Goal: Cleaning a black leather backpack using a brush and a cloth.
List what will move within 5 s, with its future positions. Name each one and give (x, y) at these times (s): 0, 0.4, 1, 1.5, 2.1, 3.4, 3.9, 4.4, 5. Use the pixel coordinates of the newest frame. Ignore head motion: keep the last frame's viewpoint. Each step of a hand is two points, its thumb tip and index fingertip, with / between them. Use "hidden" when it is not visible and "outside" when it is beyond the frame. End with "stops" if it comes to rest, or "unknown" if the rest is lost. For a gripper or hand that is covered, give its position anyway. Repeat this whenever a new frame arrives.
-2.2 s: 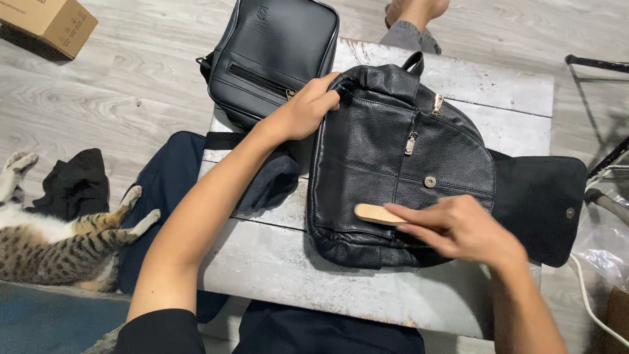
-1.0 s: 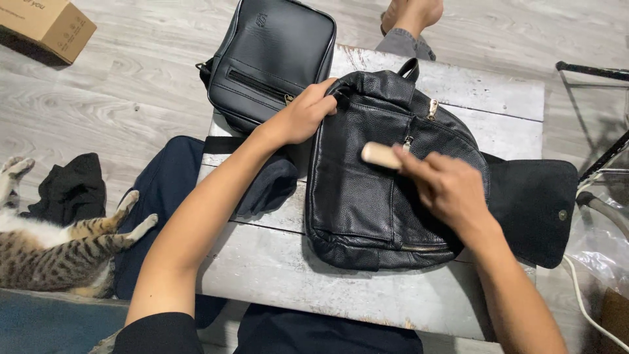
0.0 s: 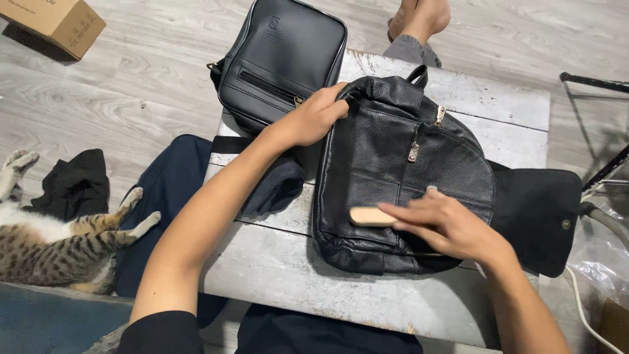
wooden brush with black bristles: (391, 218) (455, 159) (435, 192) stops
dark blue-grey cloth: (276, 188) (276, 188) (366, 162) (377, 122) (378, 127) (338, 228) (354, 220) (371, 94) (393, 98)
left hand: (344, 109)/(355, 109) (330, 193)/(307, 132) (343, 171)/(377, 138) (361, 113)/(377, 82) (347, 121)/(362, 102) (346, 101)/(355, 104) (345, 101)/(353, 105) (341, 103)/(352, 73) (343, 126)/(363, 81)
right hand: (401, 225)/(380, 211) (456, 170)/(462, 144) (390, 245)/(426, 139) (366, 147)/(367, 105) (371, 140)/(379, 111) (335, 251)/(325, 225) (352, 243)/(344, 213) (363, 108)/(377, 73) (393, 111)/(400, 82)

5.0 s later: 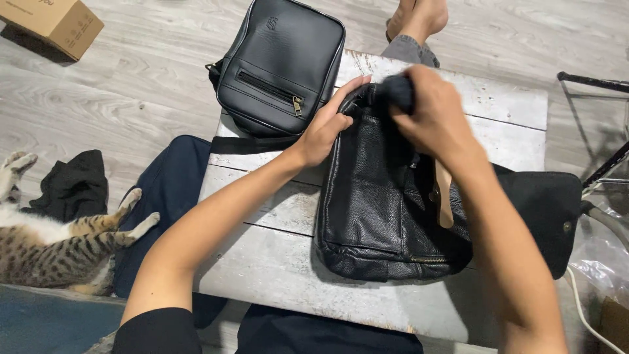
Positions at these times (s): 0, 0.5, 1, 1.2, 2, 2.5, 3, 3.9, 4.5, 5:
black leather backpack: (408, 183) (410, 182) (411, 183) (410, 182) (411, 185) (411, 185) (412, 183) (409, 159) stops
wooden brush with black bristles: (444, 191) (444, 191) (444, 191) (444, 191) (444, 191) (509, 165) (512, 160) (503, 142) (505, 140) (500, 141)
dark blue-grey cloth: (396, 94) (373, 108) (370, 112) (385, 108) (281, 143) (268, 176) stops
left hand: (344, 123)/(364, 77) (350, 120)/(364, 74) (350, 119)/(365, 76) (349, 120)/(363, 77) (272, 158)/(289, 123) (365, 152)/(316, 165) (413, 186)/(396, 166) (414, 175)/(405, 99) (423, 184)/(414, 109) (411, 227)/(408, 153)
right hand: (394, 108)/(401, 79) (381, 127)/(373, 93) (373, 134)/(371, 98) (388, 131)/(387, 92) (458, 186)/(489, 202) (496, 180)/(502, 171) (505, 170)/(506, 179) (492, 148)/(495, 159) stops

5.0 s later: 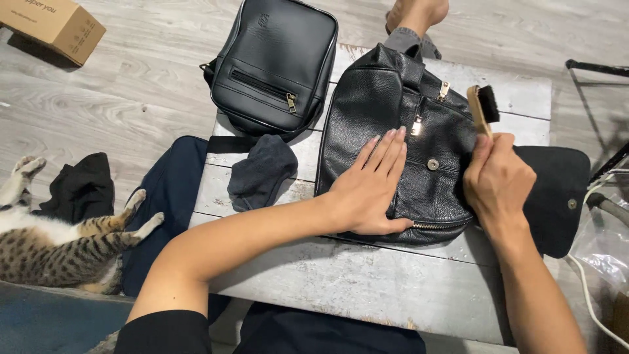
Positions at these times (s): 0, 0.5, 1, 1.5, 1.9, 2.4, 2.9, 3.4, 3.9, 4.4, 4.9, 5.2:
wooden brush with black bristles: (483, 124) (403, 50) (411, 47) (404, 91) (397, 78) (382, 123) (384, 122) (375, 150) (362, 176) (356, 180) (361, 177) (359, 183)
left hand: (408, 220)/(401, 144) (408, 222)/(400, 147) (394, 220)/(386, 179) (406, 245)/(393, 182) (404, 239)/(397, 202) (403, 236)/(400, 203) (402, 236)/(398, 204) (405, 236)/(398, 209) (402, 236)/(391, 223) (398, 235)/(391, 231) (395, 233)/(389, 235) (392, 238)/(387, 243)
right hand: (487, 135)/(491, 148) (372, 78)/(403, 63) (370, 79)/(411, 75) (406, 100)/(414, 90) (402, 86)/(396, 67) (404, 127)/(382, 116) (403, 141)/(380, 128) (389, 173)/(369, 155) (379, 189)/(359, 178) (370, 196)/(350, 184) (380, 191)/(358, 173) (379, 198)/(356, 183)

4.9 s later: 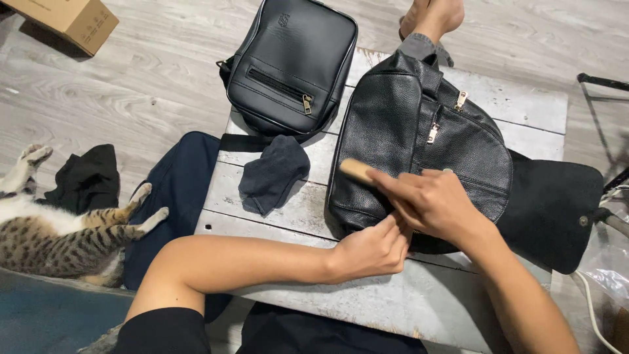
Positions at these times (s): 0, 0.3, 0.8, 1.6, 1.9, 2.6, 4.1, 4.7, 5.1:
wooden brush with black bristles: (376, 180) (374, 186) (380, 195) (383, 229) (393, 204) (398, 203) (405, 119) (403, 105) (403, 81)
left hand: (404, 238)/(397, 239) (401, 242)/(396, 247) (405, 246)/(397, 248) (397, 260)/(393, 258) (407, 260)/(412, 252) (410, 256)/(415, 248) (405, 235)/(412, 220) stops
right hand: (393, 195)/(372, 176) (392, 202)/(369, 185) (397, 215)/(380, 204) (398, 241)/(379, 225) (411, 220)/(393, 202) (413, 226)/(393, 201) (426, 136)/(398, 120) (417, 115)/(394, 99) (412, 91)/(393, 70)

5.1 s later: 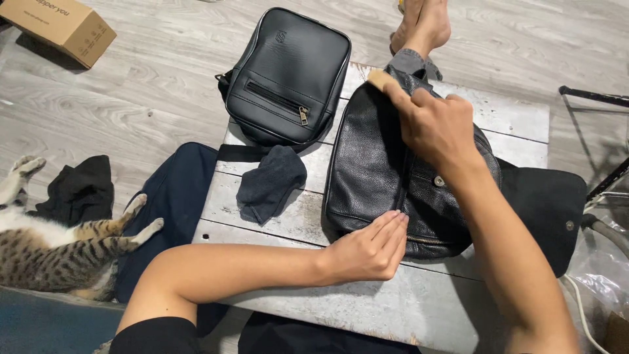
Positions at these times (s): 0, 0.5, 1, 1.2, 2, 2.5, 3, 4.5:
wooden brush with black bristles: (396, 93) (381, 117) (396, 98) (402, 83) (401, 99) (405, 119) (408, 150) (384, 215)
left hand: (401, 241)/(406, 227) (401, 241)/(406, 226) (399, 240)/(406, 227) (401, 241)/(406, 226) (400, 239)/(408, 226) (400, 240)/(407, 226) (400, 240)/(407, 226) (400, 257)/(393, 260)
right hand: (404, 102)/(386, 83) (390, 129)/(391, 132) (404, 108)/(387, 90) (403, 91)/(390, 82) (410, 115)/(394, 95) (417, 140)/(399, 124) (421, 165)/(402, 145) (398, 228)/(381, 209)

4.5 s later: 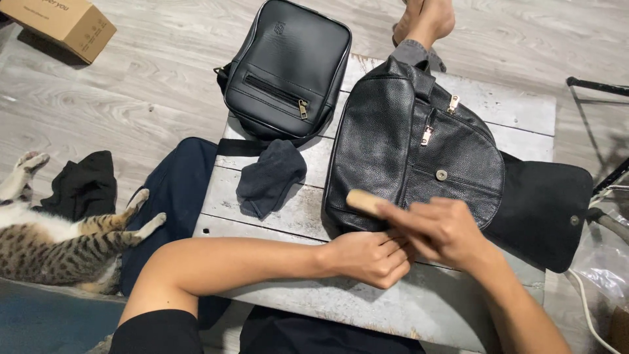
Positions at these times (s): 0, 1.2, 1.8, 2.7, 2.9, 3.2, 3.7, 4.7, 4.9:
wooden brush with black bristles: (384, 210) (367, 187) (401, 112) (396, 112) (382, 151) (394, 149) (394, 170) (386, 192) (388, 187)
left hand: (400, 252)/(394, 255) (406, 254)/(411, 246) (405, 256)/(416, 245) (404, 256)/(416, 244) (404, 257)/(417, 244) (412, 245)/(420, 230) (404, 237)/(408, 221) (405, 237)/(400, 231) (404, 238)/(400, 230)
right hand: (398, 223)/(381, 204) (388, 201)/(357, 181) (411, 124)/(394, 103) (396, 120)/(383, 105) (395, 165)/(367, 145) (407, 169)/(388, 157) (407, 188)/(390, 180) (398, 210)/(379, 199) (401, 205)/(381, 184)

